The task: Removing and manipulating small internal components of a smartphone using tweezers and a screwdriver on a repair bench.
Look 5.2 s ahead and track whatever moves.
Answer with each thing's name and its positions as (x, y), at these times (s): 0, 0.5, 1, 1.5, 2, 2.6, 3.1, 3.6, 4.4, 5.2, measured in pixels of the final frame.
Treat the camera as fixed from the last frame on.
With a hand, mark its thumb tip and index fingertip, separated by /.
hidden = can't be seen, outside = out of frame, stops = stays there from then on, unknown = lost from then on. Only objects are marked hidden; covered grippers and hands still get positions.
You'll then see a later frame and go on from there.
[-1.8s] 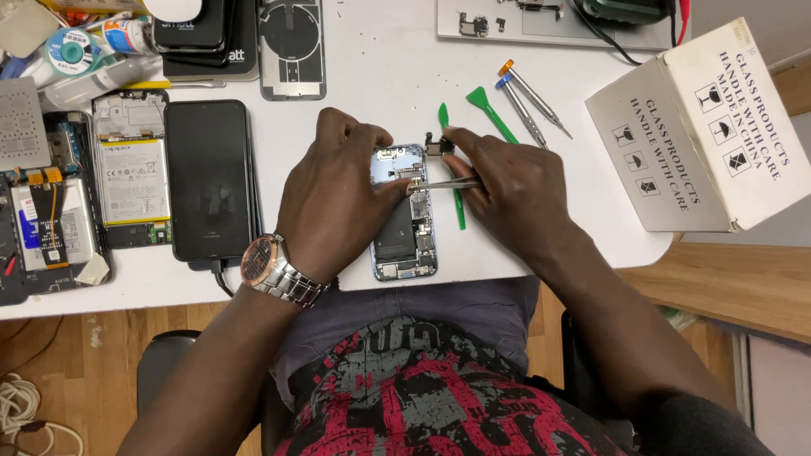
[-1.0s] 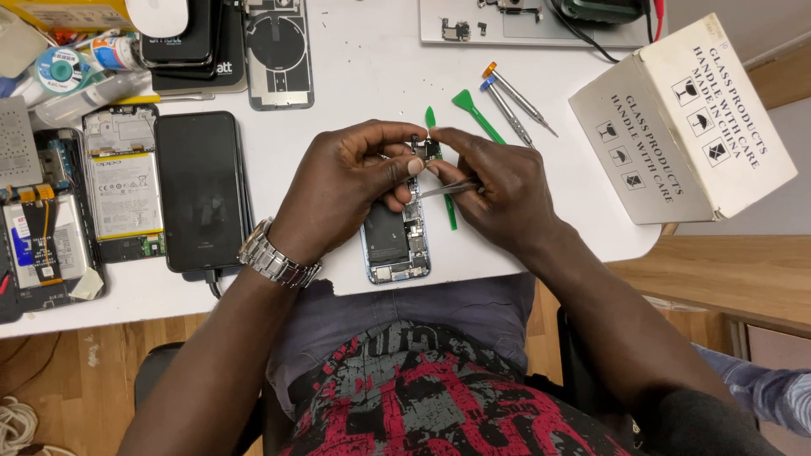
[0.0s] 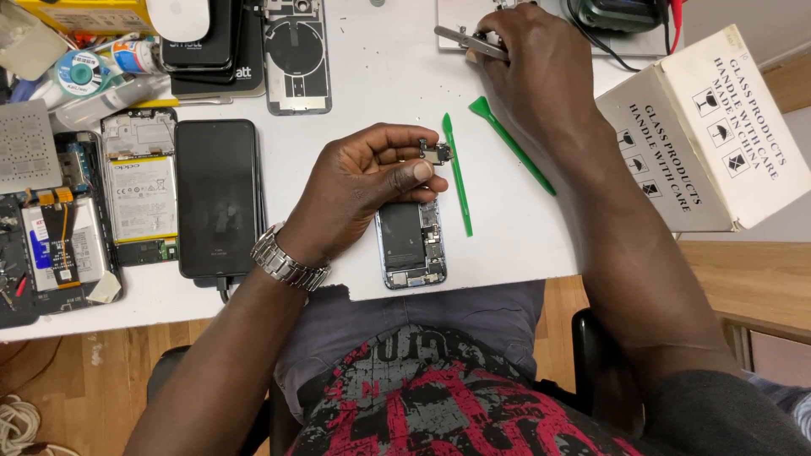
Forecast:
metal tweezers: (489, 49) (483, 171) (456, 210) (518, 241) (487, 236) (492, 240) (502, 234) (500, 234) (514, 225) (509, 230)
small black and silver phone module: (435, 152) (398, 127) (412, 135) (433, 154) (436, 159) stops
small black and silver phone module: (479, 39) (452, 157) (422, 191) (426, 199) stops
left hand: (430, 172)/(439, 142) (397, 147)/(396, 122) (410, 155)/(410, 127) (438, 177)/(435, 144) (440, 179)/(432, 149) (445, 180)/(432, 152) (447, 179)/(433, 152) stops
right hand: (473, 52)/(481, 42) (459, 174)/(456, 146) (449, 208)/(433, 173) (493, 226)/(498, 223) (460, 218)/(485, 226) (470, 217)/(494, 231) (479, 211)/(503, 222) (477, 209)/(499, 223) (494, 209)/(521, 209) (490, 212)/(509, 217)

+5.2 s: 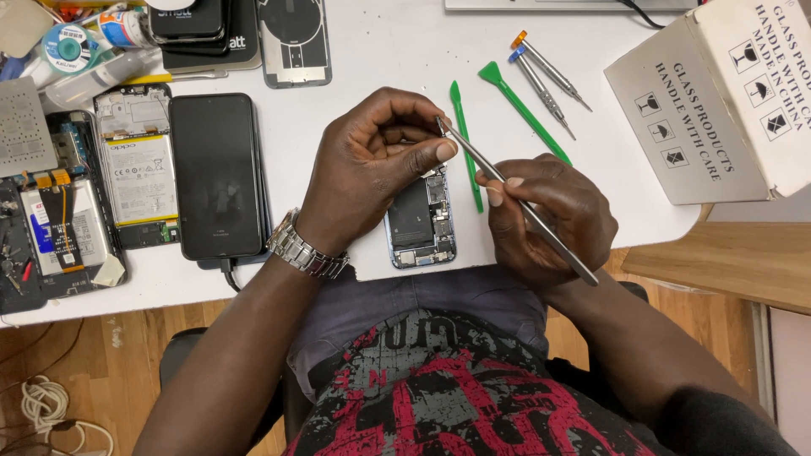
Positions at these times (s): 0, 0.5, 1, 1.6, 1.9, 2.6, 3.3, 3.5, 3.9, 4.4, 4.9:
metal tweezers: (518, 201) (517, 201) (512, 204) (553, 149) (547, 161) (495, 153) (543, 103) (547, 102) (540, 111) (594, 117) (587, 113)
small black and silver phone module: (442, 127) (439, 124) (439, 127) (440, 114) (440, 114) (377, 74) (430, 115) (445, 117) stops
small black and silver phone module: (431, 172) (431, 172) (431, 172) (431, 172) (431, 172) (431, 172) (461, 131) (466, 127) (464, 137) stops
left hand: (453, 152)/(442, 121) (449, 149)/(439, 114) (449, 150)/(442, 115) (434, 131)/(444, 101) (428, 127)/(437, 106) (365, 80)/(382, 51) (426, 122)/(424, 91) (446, 129)/(446, 100) (452, 129)/(444, 96) (448, 129)/(438, 90) (452, 127)/(443, 109)
right hand: (497, 183)/(518, 188) (494, 184)/(516, 189) (483, 190)/(502, 190) (532, 150)/(557, 135) (527, 154)/(542, 147) (462, 167)/(457, 149) (466, 139)/(512, 105) (475, 133)/(526, 99) (494, 125)/(513, 83) (630, 107)/(584, 111) (614, 100)/(572, 105)

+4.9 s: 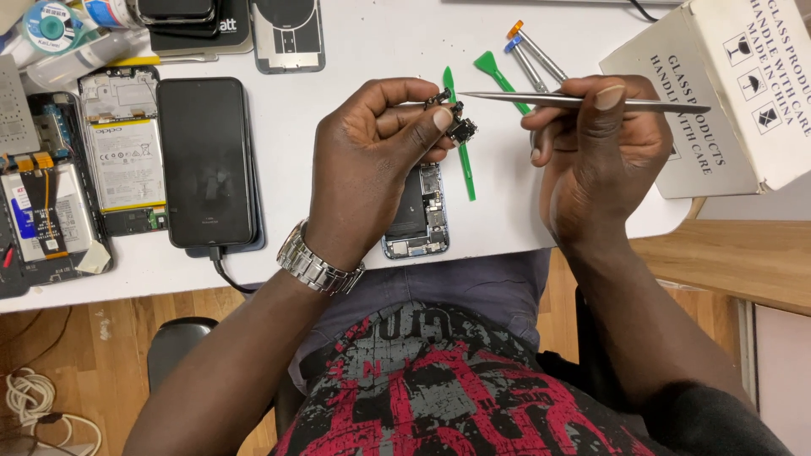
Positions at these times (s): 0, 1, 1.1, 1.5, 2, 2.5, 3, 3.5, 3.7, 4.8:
opened blue smartphone: (418, 199) (418, 199) (418, 199) (418, 199) (418, 199) (418, 199) (418, 199) (418, 199) (375, 193) (388, 174)
metal tweezers: (584, 101) (524, 106) (497, 113) (477, 131) (557, 102) (534, 96) outside (501, 86) (475, 122) (470, 157)
small black and silver phone module: (442, 101) (426, 103) (411, 93) (430, 103) (481, 124) (477, 121) outside outside stops
small black and silver phone module: (461, 129) (456, 127) (444, 148) (418, 173) (418, 173) (418, 173) (418, 173) (418, 173) (418, 173) (428, 169)
left hand: (448, 113)/(439, 95) (418, 100)/(416, 89) (400, 85)/(401, 77) (416, 100)/(415, 89) (462, 132)/(461, 119) (452, 134)/(457, 100) (413, 184)/(403, 145) (394, 193)/(353, 115) (403, 206)/(356, 113) (414, 165)/(377, 113)
right hand: (612, 88)/(570, 94) (471, 127)/(509, 108) (453, 144)/(478, 123) (446, 149)/(452, 136) (497, 136)/(538, 118) (487, 132)/(513, 107) outside unknown

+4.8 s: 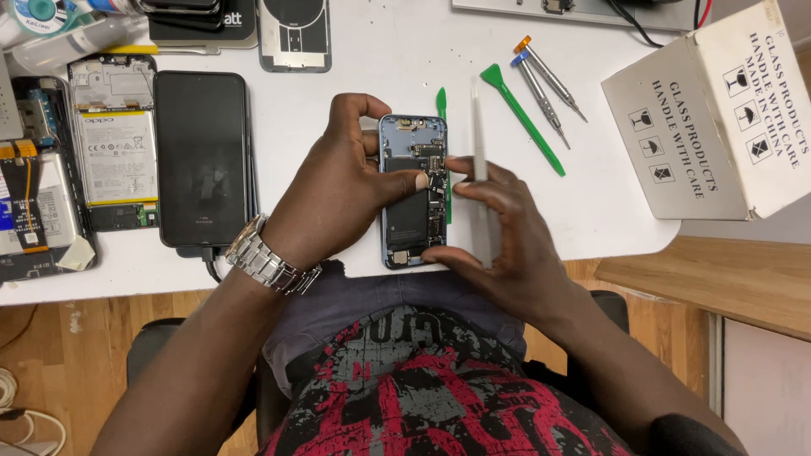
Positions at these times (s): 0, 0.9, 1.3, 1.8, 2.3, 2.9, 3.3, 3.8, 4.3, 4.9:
opened blue smartphone: (413, 191) (416, 171) (407, 180) (406, 179) (404, 185) (410, 185) stops
metal tweezers: (480, 171) (507, 119) (501, 81) (490, 84) (490, 88) (496, 88) (498, 87) (496, 90) (504, 91) (488, 94)
small black and silver phone module: (435, 179) (450, 146) (445, 111) (436, 124) (435, 131) (437, 131) (439, 131) (436, 128) (443, 142) (439, 135)
left hand: (422, 175)/(387, 121) (424, 143)/(412, 93) (415, 136)/(406, 103) (414, 131)/(408, 105) (415, 128)/(428, 115) (415, 128)/(432, 115) (419, 130)/(440, 113) (414, 127)/(436, 105) (423, 134)/(444, 117) (419, 129)/(433, 114)
right hand: (430, 254)/(466, 189) (460, 161)/(485, 135) (452, 122)/(478, 89) (442, 134)/(474, 97) (450, 138)/(473, 100) (461, 122)/(481, 105) (465, 124)/(484, 107) (460, 137)/(482, 114) (465, 133)/(500, 108) (448, 147)/(473, 118)

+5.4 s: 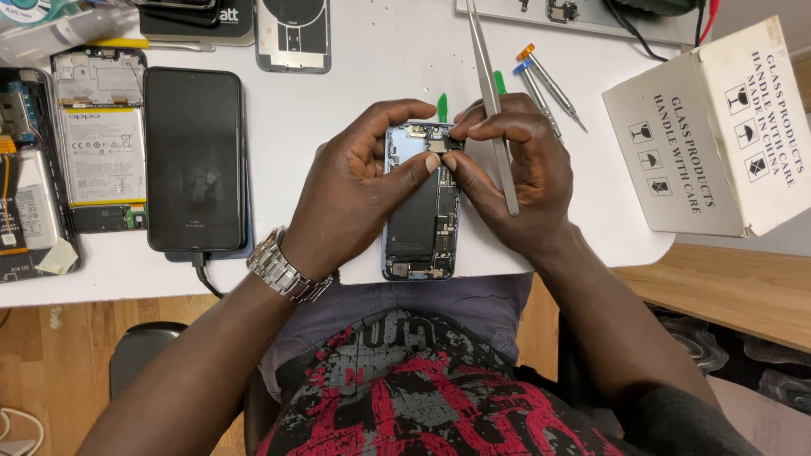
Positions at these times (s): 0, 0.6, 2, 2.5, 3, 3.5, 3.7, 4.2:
left hand: (433, 156)/(436, 117) (435, 153)/(434, 123) (429, 153)/(429, 126) (432, 158)/(434, 127) (435, 160)/(437, 130) stops
right hand: (453, 154)/(477, 135) (455, 153)/(480, 136) (466, 142)/(490, 122) (463, 141)/(492, 113) (454, 141)/(477, 116) (457, 141)/(475, 115) (453, 143)/(474, 114) (452, 146)/(472, 118)

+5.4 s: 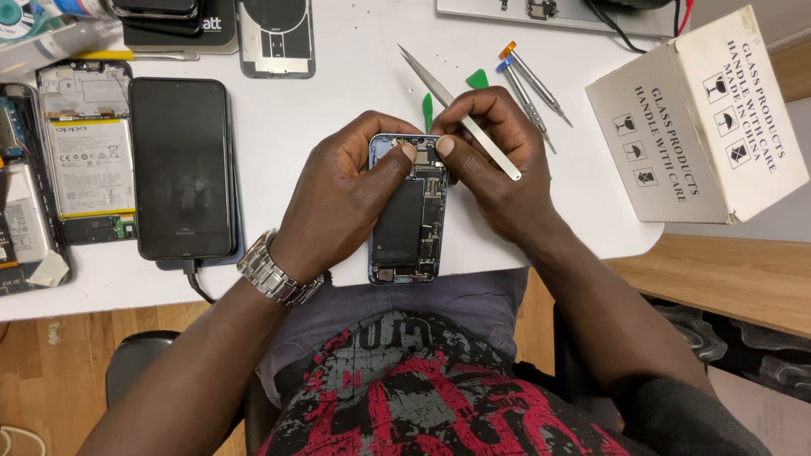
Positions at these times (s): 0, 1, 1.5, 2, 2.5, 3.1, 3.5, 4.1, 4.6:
opened blue smartphone: (407, 209) (408, 214) (407, 211) (392, 204) (381, 220) (379, 222) (378, 224) (365, 170) (333, 39)
metal tweezers: (459, 111) (458, 117) (461, 112) (560, 106) (454, 134) (446, 142) (446, 148) (458, 123) (441, 141)
small black and silver phone module: (424, 153) (424, 158) (432, 154) (419, 143) (414, 156) (408, 163) (402, 164) (415, 109) (414, 109)
left hand: (411, 147)/(421, 152) (408, 153)/(418, 163) (426, 148)/(423, 150) (414, 140)/(410, 136) (409, 144)/(409, 142) (390, 150)/(397, 163) (386, 147)/(391, 159) (360, 139)/(395, 84) (326, 110)/(284, 54)
right hand: (439, 142)/(448, 125) (435, 147)/(447, 131) (447, 134)/(448, 124) (576, 109)/(527, 87) (424, 139)/(425, 157) (417, 152)/(419, 170) (409, 158)/(413, 171) (433, 115)/(409, 106) (404, 141)/(401, 104)

